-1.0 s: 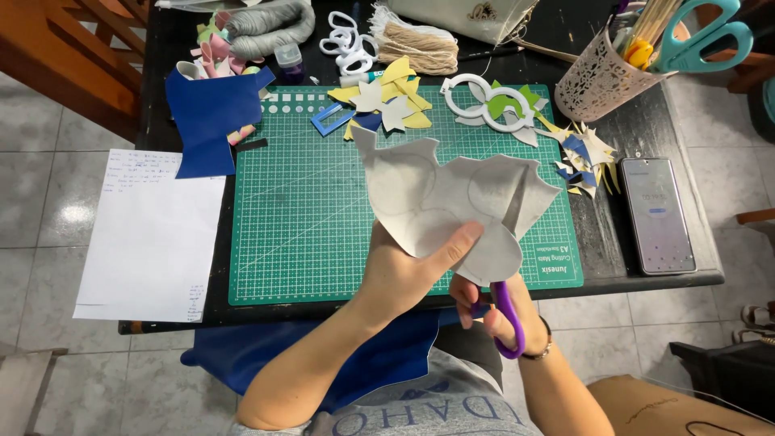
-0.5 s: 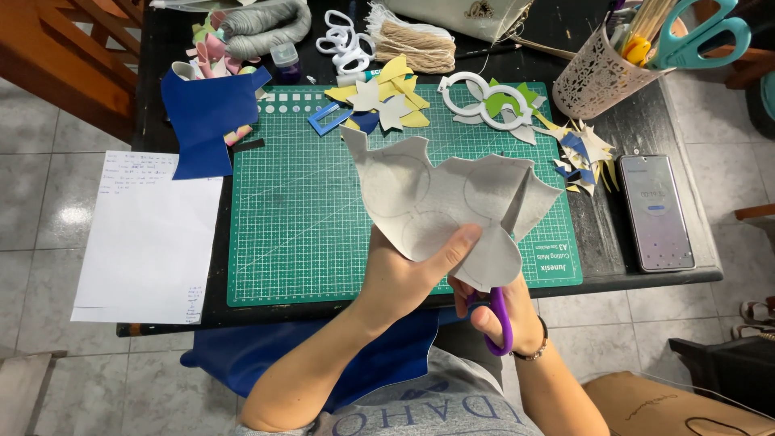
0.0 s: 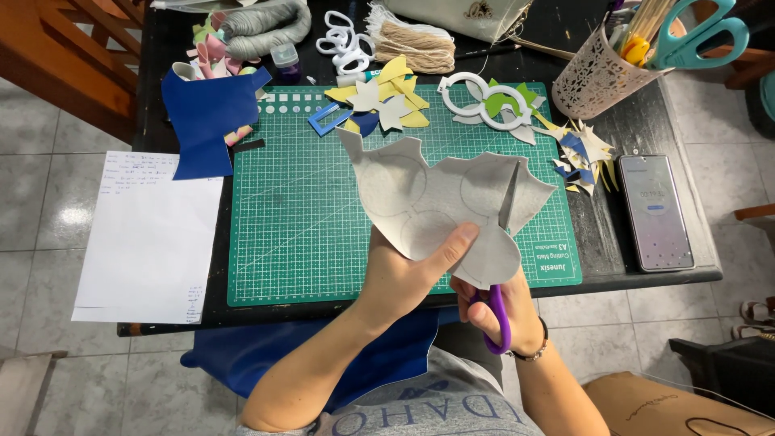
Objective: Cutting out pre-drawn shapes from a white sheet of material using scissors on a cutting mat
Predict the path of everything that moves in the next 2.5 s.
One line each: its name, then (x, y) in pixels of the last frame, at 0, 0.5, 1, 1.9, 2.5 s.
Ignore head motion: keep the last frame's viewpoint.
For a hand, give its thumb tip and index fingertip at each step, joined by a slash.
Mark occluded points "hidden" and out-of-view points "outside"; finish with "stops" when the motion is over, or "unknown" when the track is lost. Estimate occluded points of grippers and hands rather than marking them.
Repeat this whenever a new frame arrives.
white sheet with drawn circles: (451, 203) (448, 209) (474, 221) (482, 239) (477, 235)
purple-handled scissors: (496, 293) (499, 292) (507, 300) (508, 305) (499, 306)
left hand: (483, 236)/(435, 181) (442, 237)/(442, 166) (470, 209)/(448, 183) (475, 231)/(460, 232) (462, 233)/(439, 228)
right hand: (470, 315)/(465, 298) (473, 318)/(469, 305) (465, 295)/(470, 309) stops

